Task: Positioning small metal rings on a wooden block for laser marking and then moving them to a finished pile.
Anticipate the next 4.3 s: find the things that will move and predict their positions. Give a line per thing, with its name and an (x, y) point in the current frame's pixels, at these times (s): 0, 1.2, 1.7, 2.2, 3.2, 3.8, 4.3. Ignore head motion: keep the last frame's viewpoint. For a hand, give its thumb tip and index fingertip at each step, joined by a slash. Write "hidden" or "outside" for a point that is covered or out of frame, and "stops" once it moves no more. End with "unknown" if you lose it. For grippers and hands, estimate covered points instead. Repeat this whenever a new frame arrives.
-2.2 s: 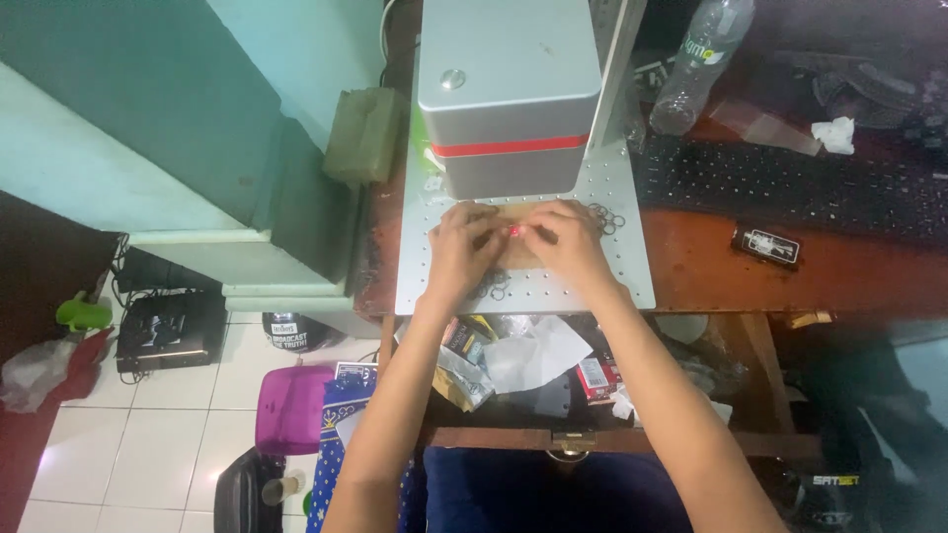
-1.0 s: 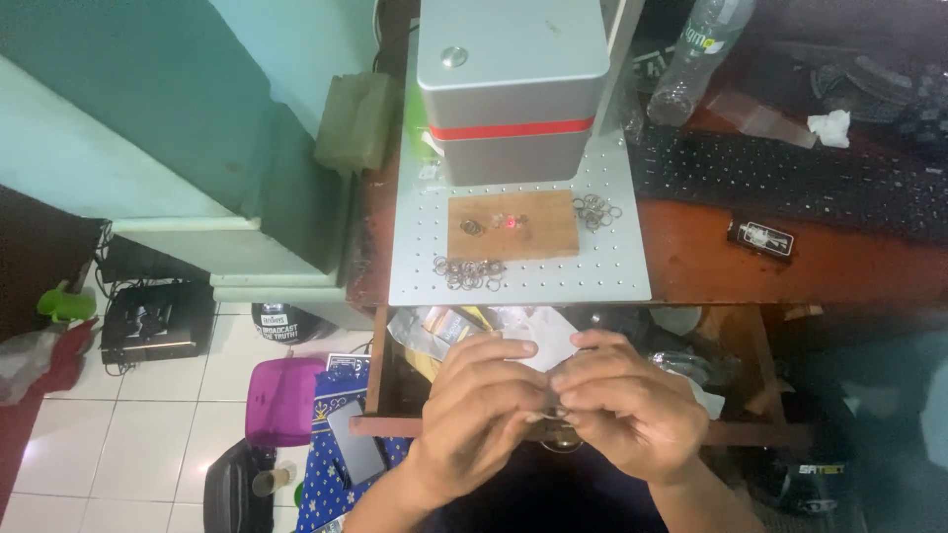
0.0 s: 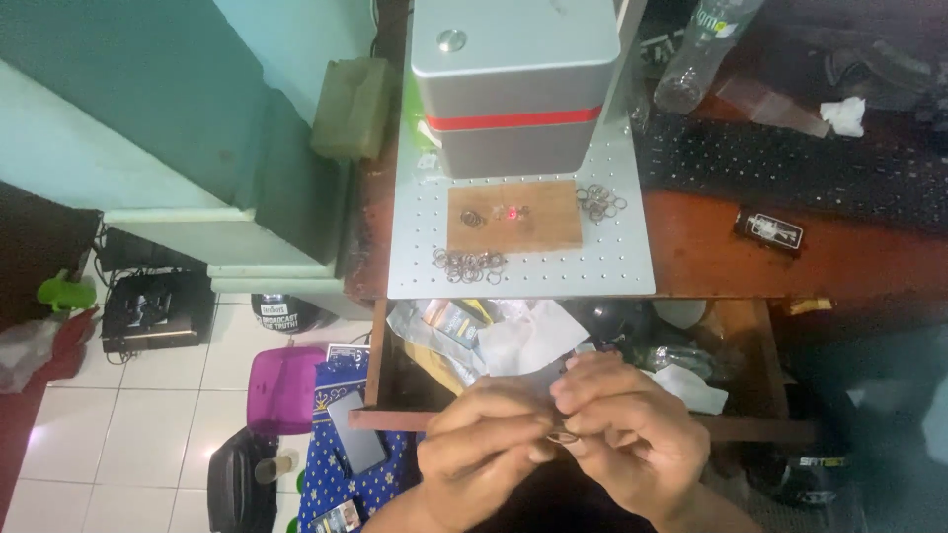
small metal ring: (561, 437) (573, 472) (577, 501) (605, 317) (613, 202) hidden hidden
small bunch of metal rings: (472, 218) (472, 218) (472, 218) (472, 218) (463, 223) (458, 219) (434, 211)
left hand: (544, 452)/(548, 424) (554, 476)/(556, 460) (567, 490)/(561, 480) (507, 408)/(510, 408) (469, 224)/(476, 211) (488, 209)/(485, 207) (431, 195)/(437, 184)
right hand: (571, 438)/(568, 426) (584, 468)/(580, 457) (601, 507)/(591, 484) (621, 327)/(611, 325) (614, 205)/(610, 190) (485, 211)/(485, 196) (484, 225)/(479, 215)

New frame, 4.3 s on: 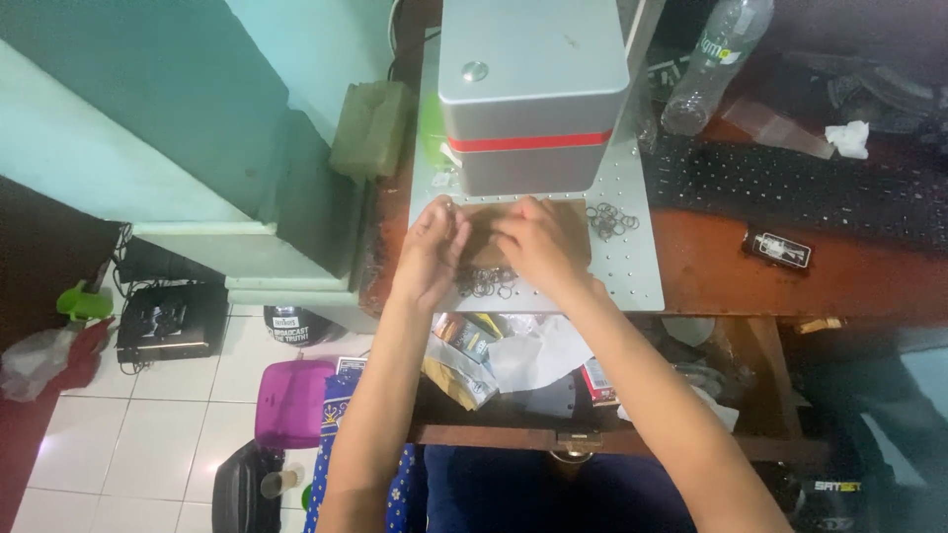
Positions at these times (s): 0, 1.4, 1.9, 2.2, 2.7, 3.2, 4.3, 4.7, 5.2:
small metal ring: (493, 232) (518, 246) (517, 250) (516, 253) (511, 249) (514, 245) (521, 231) stops
left hand: (446, 210)/(452, 200) (514, 250)/(515, 241) (515, 255)/(515, 248) (513, 253)/(514, 249) (510, 247)/(511, 245) (503, 247)/(505, 238) (516, 230)/(515, 226) stops
right hand: (497, 240)/(492, 230) (524, 244)/(521, 232) (523, 250)/(521, 241) (513, 260)/(508, 245) (511, 256)/(510, 243) (523, 248)/(524, 241) (528, 231)/(532, 224) stops

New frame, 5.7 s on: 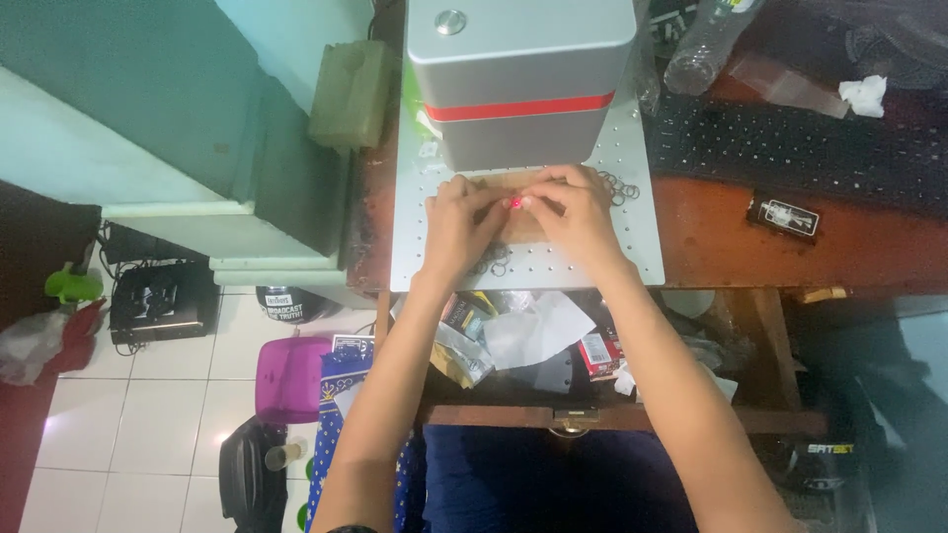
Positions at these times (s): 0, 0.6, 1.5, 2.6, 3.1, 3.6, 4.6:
left hand: (506, 204)/(507, 200) (506, 204)/(507, 199) (506, 204)/(504, 201) (473, 188)/(509, 181) (475, 186)/(505, 180) (520, 224)/(511, 205) (515, 222)/(516, 212)
right hand: (524, 201)/(526, 199) (523, 203)/(526, 199) (523, 201)/(525, 197) (515, 216)/(515, 199) (509, 213)/(509, 203) (520, 203)/(528, 185) (514, 218)/(514, 202)

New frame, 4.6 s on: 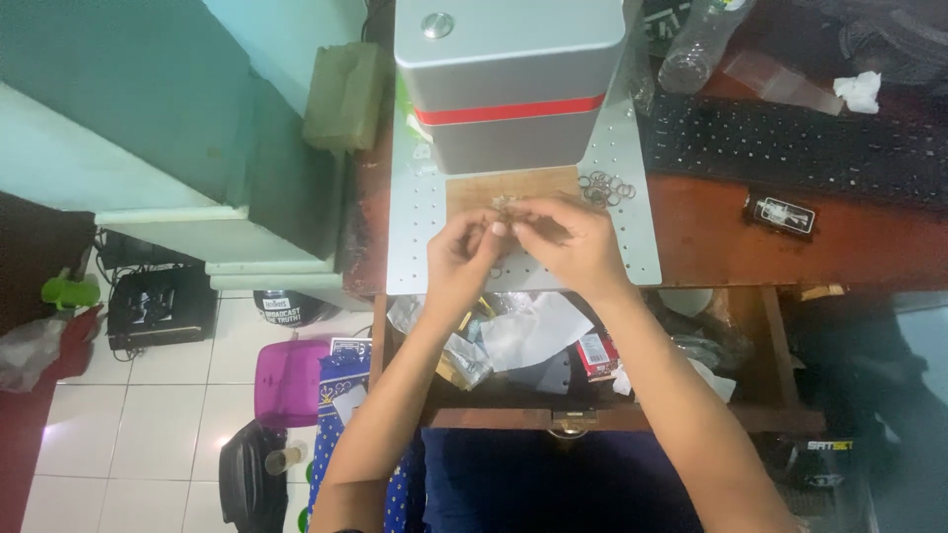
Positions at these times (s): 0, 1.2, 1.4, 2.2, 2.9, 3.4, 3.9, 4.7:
left hand: (510, 225)/(511, 215) (511, 234)/(510, 222) (513, 234)/(511, 225) (500, 220)/(500, 216) (501, 207)/(497, 201) stops
right hand: (509, 221)/(509, 205) (514, 228)/(508, 223) (512, 234)/(507, 226) (513, 220)/(516, 213) (520, 203)/(522, 197) (573, 162)/(571, 154) (682, 98)/(691, 100) (519, 201)/(517, 197)

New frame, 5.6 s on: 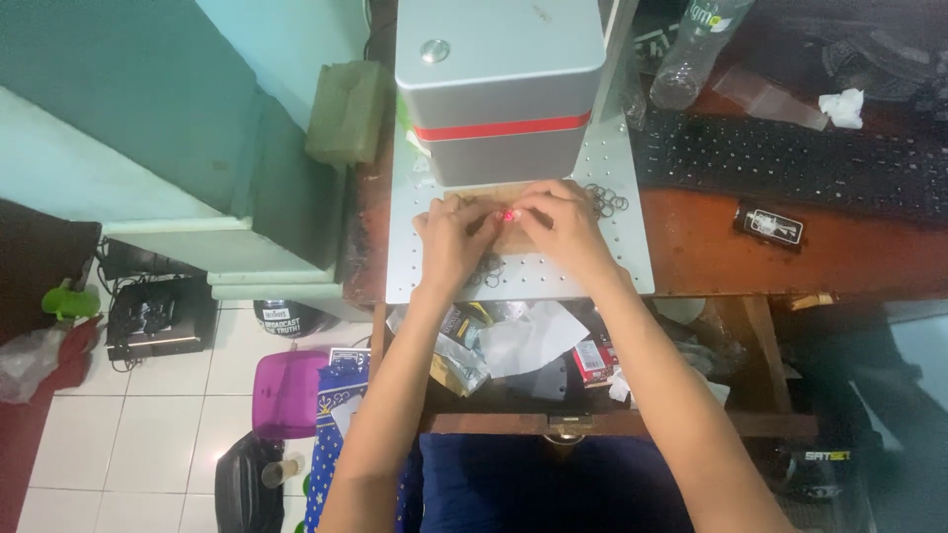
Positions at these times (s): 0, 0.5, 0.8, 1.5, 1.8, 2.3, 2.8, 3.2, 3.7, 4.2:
small metal ring: (508, 216) (509, 217) (508, 217) (508, 213) (600, 194) hidden hidden hidden hidden hidden
small bunch of metal rings: hidden hidden hidden hidden hidden hidden hidden (419, 217) (460, 236) hidden
left hand: (497, 218)/(498, 212) (499, 219)/(498, 211) (500, 218)/(497, 211) (501, 217)/(498, 211) (468, 190)/(475, 186) (374, 194)/(387, 185) (383, 197)/(388, 185) (412, 200)/(422, 170) (437, 203)/(489, 192) (444, 201)/(493, 194)
right hand: (516, 213)/(516, 212) (517, 215)/(515, 211) (517, 214)/(514, 210) (516, 214)/(517, 209) (596, 192)/(605, 189) (621, 182)/(616, 174) (678, 123)/(685, 112) (594, 143)/(594, 130) (472, 242)/(473, 220) (481, 221)/(478, 216)

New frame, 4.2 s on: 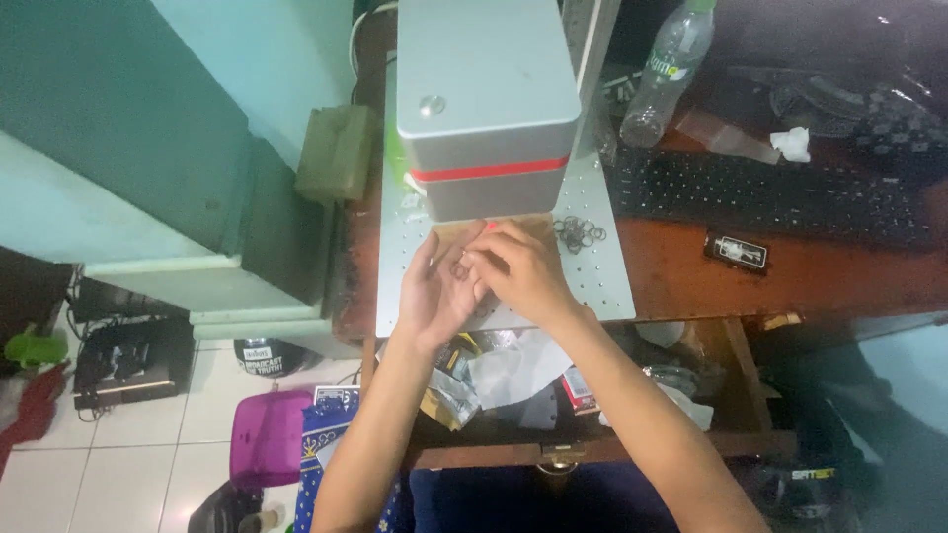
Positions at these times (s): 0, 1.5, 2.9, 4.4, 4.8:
small metal ring: (465, 259) (491, 277) (518, 374) (500, 244) (495, 246)
left hand: (434, 237)/(481, 229) (494, 279)/(490, 267) (503, 395)/(506, 387) (473, 242)/(474, 239) (482, 247)/(483, 243)
right hand: (471, 255)/(468, 250) (498, 274)/(497, 265) (523, 384)/(516, 381) (505, 238)/(507, 231) (503, 252)/(503, 243)

